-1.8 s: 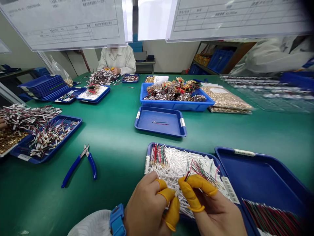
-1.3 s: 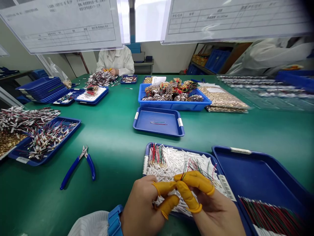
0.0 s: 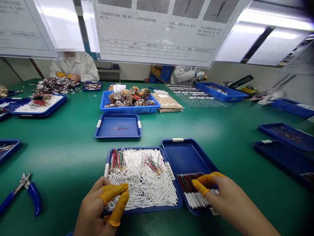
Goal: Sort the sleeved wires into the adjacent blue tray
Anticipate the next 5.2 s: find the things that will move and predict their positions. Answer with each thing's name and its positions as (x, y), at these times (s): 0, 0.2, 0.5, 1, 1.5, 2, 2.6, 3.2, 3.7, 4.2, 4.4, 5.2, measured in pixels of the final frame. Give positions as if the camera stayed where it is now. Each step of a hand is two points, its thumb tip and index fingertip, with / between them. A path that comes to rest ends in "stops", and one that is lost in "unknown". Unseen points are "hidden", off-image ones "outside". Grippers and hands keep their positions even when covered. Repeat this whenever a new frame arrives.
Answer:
red, green and black wire set: hidden hidden hidden hidden hidden (118, 194) (123, 177) (128, 175) (131, 182) (136, 190) (134, 187) (129, 176)
bunch of loose colored wires: (153, 164) (153, 164) (150, 163) (131, 172) (129, 176) (129, 173) (130, 169) stops
left hand: (124, 198)/(131, 188) (124, 196)/(129, 189) (124, 193)/(128, 192) (125, 189)/(124, 185) (123, 185)/(118, 173) (110, 181)/(115, 174) (105, 180)/(113, 172) (120, 188)/(123, 198) (123, 194)/(124, 206) (125, 203)/(127, 211) (122, 196)/(125, 205) (120, 187)/(129, 185)
right hand: (198, 181)/(195, 185) (184, 173)/(179, 173) (156, 168)/(153, 168) (137, 177)/(136, 179) (143, 183)/(137, 180) (140, 181)/(134, 175) (138, 186)/(130, 183) (135, 179)/(136, 172) (137, 176)/(134, 171) (142, 172)/(140, 171) (150, 165)/(150, 163) (142, 184)/(129, 180)

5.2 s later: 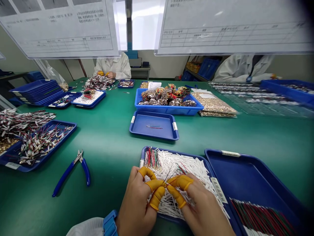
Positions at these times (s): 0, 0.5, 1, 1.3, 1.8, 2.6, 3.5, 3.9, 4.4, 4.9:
red, green and black wire set: (167, 179) (172, 179) (173, 179) (173, 180) (177, 183) (172, 177) (179, 189) (177, 189) (175, 184) (171, 183)
small bunch of white sleeves: hidden (200, 173) (203, 175) (194, 175) (197, 176) hidden (197, 176) (186, 180) (173, 187) (169, 190)
left hand: (160, 188)/(169, 189) (162, 188)/(169, 186) (162, 188)/(167, 186) (162, 189)/(168, 187) (164, 193)/(171, 192) (159, 188)/(167, 185) (164, 198)/(168, 201) (163, 197)/(168, 198) (163, 195)/(167, 201) (171, 198)/(170, 212)
right hand: (182, 193)/(166, 182) (195, 175)/(197, 171) (195, 178)/(197, 171) (189, 179)/(187, 170) (200, 179)/(192, 168) (184, 195)/(180, 190) (195, 181)/(194, 173) (183, 183)/(181, 176) (179, 184)/(181, 167) (175, 189)/(172, 175)

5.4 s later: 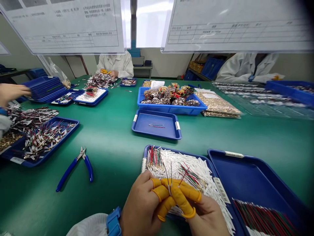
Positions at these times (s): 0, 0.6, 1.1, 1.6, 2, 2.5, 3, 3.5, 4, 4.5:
red, green and black wire set: (172, 180) (180, 187) (182, 191) (260, 217) hidden hidden hidden hidden hidden hidden
red, green and black wire set: hidden hidden hidden hidden hidden (188, 171) (179, 182) (175, 179) (175, 178) (179, 183)
left hand: (172, 195)/(173, 205) (165, 202)/(166, 215) (181, 205)/(175, 218) (173, 202)/(175, 188) (169, 195)/(175, 190) (172, 201)/(176, 193) (166, 196)/(169, 197) (165, 191)/(168, 194) (165, 191)/(169, 196) (168, 196)/(172, 204)
right hand: (172, 193)/(165, 186) (177, 195)/(175, 187) (177, 197)/(178, 197) (270, 222)/(255, 215) (245, 206)/(234, 203) (191, 177)/(189, 179) (191, 177)/(192, 174) (175, 183)/(179, 167) (197, 177)/(195, 166) (197, 177)/(193, 171)

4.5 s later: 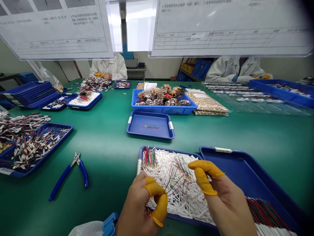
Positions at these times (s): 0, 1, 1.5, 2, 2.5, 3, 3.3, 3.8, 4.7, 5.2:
red, green and black wire set: (172, 182) (159, 166) (160, 168) (168, 176) (170, 177) (171, 180) (171, 180) (169, 179) (172, 180) (175, 186)
small bunch of white sleeves: hidden hidden hidden (184, 171) (194, 172) (188, 173) (189, 174) (177, 175) (190, 169) (190, 175)
left hand: (162, 195)/(166, 202) (148, 174)/(150, 182) (153, 178)/(156, 183) (157, 185)/(162, 187) (159, 187)/(163, 188) (161, 189)/(165, 191) (162, 191)/(165, 192) (159, 186)/(165, 187) (159, 190)/(166, 192) (162, 196)/(169, 199)
right hand: (188, 175)/(185, 169) (174, 195)/(171, 200) (175, 186)/(168, 186) (181, 175)/(180, 168) (188, 173)/(194, 167) (186, 173)/(180, 166) (187, 174)/(183, 166) (179, 177)/(174, 165) (188, 173)/(185, 166) (185, 177)/(184, 171)

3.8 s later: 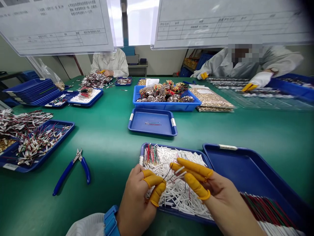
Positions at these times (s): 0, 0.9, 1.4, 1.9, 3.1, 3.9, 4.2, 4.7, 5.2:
red, green and black wire set: (171, 176) (175, 177) (177, 183) (176, 184) (167, 178) (174, 182) (171, 193) (175, 203) (242, 206)
small bunch of white sleeves: (180, 172) (194, 166) (193, 172) hidden (165, 183) (167, 191) hidden hidden hidden
left hand: (161, 183)/(167, 184) (161, 187)/(168, 189) (164, 193)/(171, 196) (164, 188)/(170, 192) (166, 188)/(167, 191) (178, 196)/(178, 198) (178, 200)/(172, 204) (188, 222)/(182, 216) (169, 195)/(172, 184)
right hand: (182, 175)/(177, 162) (191, 170)/(188, 164) (188, 174)/(187, 169) (177, 177)/(176, 159) (168, 188)/(164, 180) (172, 191)/(171, 181) (175, 189)/(175, 187) (184, 195)/(182, 200) (252, 202)/(247, 209)

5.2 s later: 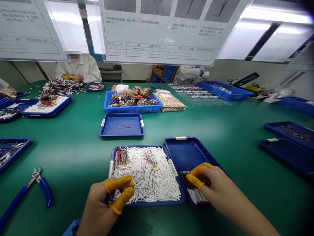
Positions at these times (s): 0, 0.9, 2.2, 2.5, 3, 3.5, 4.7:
red, green and black wire set: hidden (148, 177) (129, 179) (127, 178) (135, 182) (135, 185) (129, 167)
left hand: (131, 191)/(133, 179) (128, 183)/(132, 180) (125, 180)/(130, 180) (123, 179)/(126, 179) (129, 190)/(133, 199) (133, 194)/(132, 209) (127, 181)/(130, 182)
right hand: (192, 177)/(190, 183) (187, 183)/(182, 180) (138, 174)/(135, 175) (136, 175)/(135, 176) (153, 163)/(152, 162) (146, 175)/(143, 179) (156, 178)/(154, 181)

